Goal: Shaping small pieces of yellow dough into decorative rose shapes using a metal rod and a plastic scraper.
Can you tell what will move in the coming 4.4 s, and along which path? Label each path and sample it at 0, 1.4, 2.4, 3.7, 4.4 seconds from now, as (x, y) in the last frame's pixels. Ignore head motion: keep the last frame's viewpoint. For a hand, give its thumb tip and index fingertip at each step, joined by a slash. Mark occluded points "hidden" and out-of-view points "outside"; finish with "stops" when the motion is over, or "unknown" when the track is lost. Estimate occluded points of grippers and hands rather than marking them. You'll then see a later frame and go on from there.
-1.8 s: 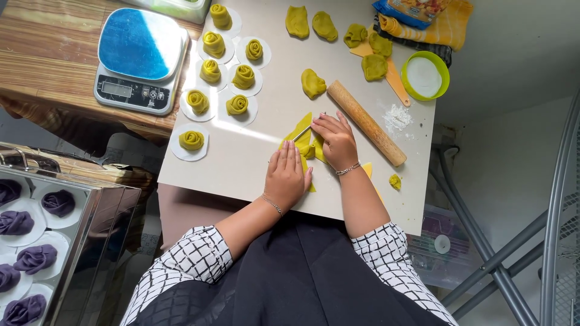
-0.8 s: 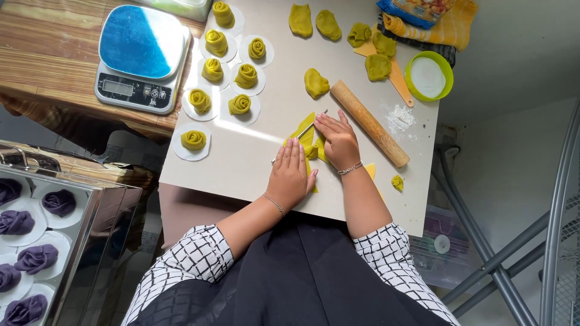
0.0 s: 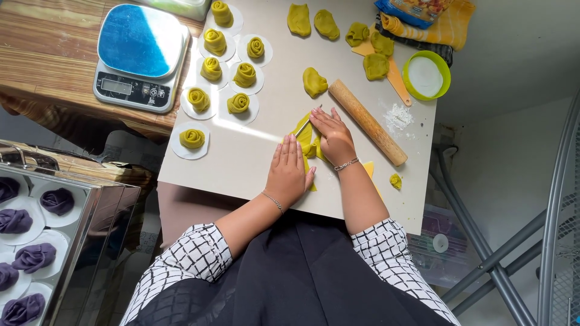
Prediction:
left hand: (315, 169)/(299, 145) (313, 168)/(296, 144) (311, 167)/(296, 145) (324, 178)/(299, 151) (324, 179)/(296, 151)
right hand: (324, 127)/(308, 117) (325, 127)/(308, 116) (327, 126)/(313, 120) (317, 135)/(302, 129) (319, 133)/(302, 125)

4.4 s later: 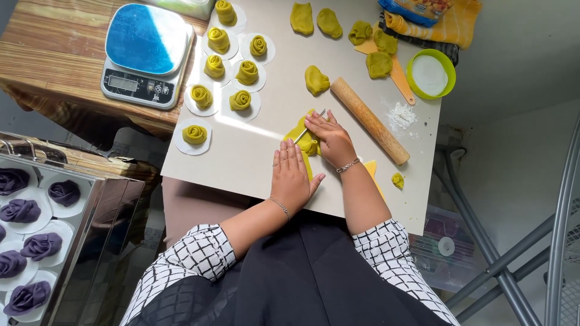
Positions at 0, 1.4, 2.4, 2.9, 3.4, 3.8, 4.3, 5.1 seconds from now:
thin metal rod: (300, 136) (299, 139) (296, 137) (292, 133) (291, 131) (294, 136) (291, 130) (292, 149)
left hand: (325, 176)/(297, 149) (328, 184)/(303, 154) (323, 178)/(301, 150) (319, 173)/(291, 143) (318, 172)/(289, 142) (323, 182)/(296, 152) (311, 164)/(285, 138) (317, 180)/(298, 154)
right hand: (321, 131)/(303, 123) (325, 132)/(309, 127) (321, 128)/(306, 125) (317, 125)/(299, 120) (316, 126)/(297, 118) (322, 126)/(303, 122) (320, 126)/(301, 115) (319, 139)/(316, 141)

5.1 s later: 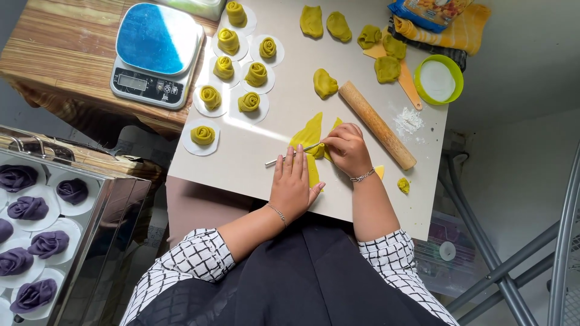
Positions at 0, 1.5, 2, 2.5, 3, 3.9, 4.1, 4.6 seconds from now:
thin metal rod: (300, 152) (297, 141) (294, 136) (295, 135) (291, 134) (288, 131) (281, 129) (270, 140)
left hand: (324, 184)/(305, 157) (331, 173)/(302, 144) (328, 164)/(299, 134) (325, 165)/(301, 136) (316, 149)/(295, 127) (314, 147)/(297, 127) (302, 145)/(286, 126) (254, 151)/(258, 150)
right hand: (327, 143)/(323, 145) (330, 139)/(322, 132) (332, 136)/(317, 123) (332, 136)/(319, 125) (330, 130)/(313, 116) (340, 127)/(327, 115) (350, 127)/(341, 115) (375, 170)/(368, 161)

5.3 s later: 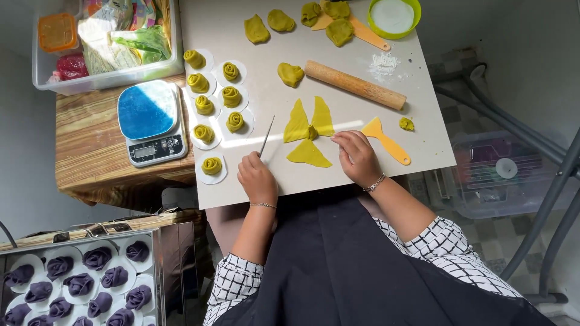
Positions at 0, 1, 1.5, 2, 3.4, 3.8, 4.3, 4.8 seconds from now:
thin metal rod: (263, 147) (316, 141) (316, 140) (313, 143) (314, 149) stops
left hand: (256, 163)/(257, 158) (301, 143)/(306, 136) (308, 150)/(304, 131) (307, 158)/(302, 139) (316, 166)/(301, 144) (315, 170)/(300, 148) (314, 170)/(300, 150) (315, 168)/(303, 146)
right hand: (344, 145)/(332, 140) (338, 149)/(330, 142) (339, 149)/(327, 140) (338, 148)/(325, 145) (339, 154)/(326, 150) (337, 157)/(325, 155) stops

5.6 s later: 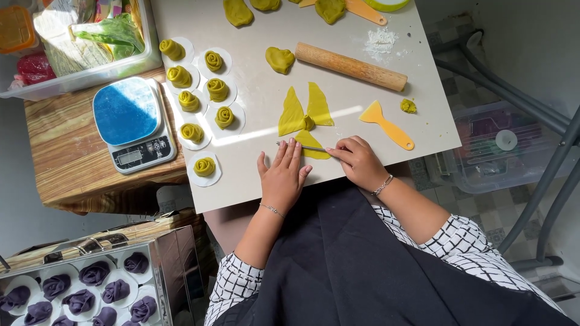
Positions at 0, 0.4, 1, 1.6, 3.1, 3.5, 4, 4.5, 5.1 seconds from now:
thin metal rod: (312, 149) (310, 150) (312, 152) (311, 154) (312, 138) (312, 134) (310, 135) stops
left hand: (311, 167)/(299, 145) (310, 170)/(297, 147) (323, 173)/(304, 145) (317, 176)/(303, 150) (315, 158)/(297, 133) (316, 153)/(299, 127) (315, 154)/(299, 130) (312, 159)/(297, 134) (311, 159)/(302, 136)
right hand: (339, 153)/(328, 153) (339, 156)/(329, 155) (341, 157)/(330, 156) (342, 160)/(329, 159) (348, 141)/(335, 138) (348, 140)/(335, 132) (347, 144)/(331, 136) (345, 145)/(328, 140) (342, 146)/(329, 145)

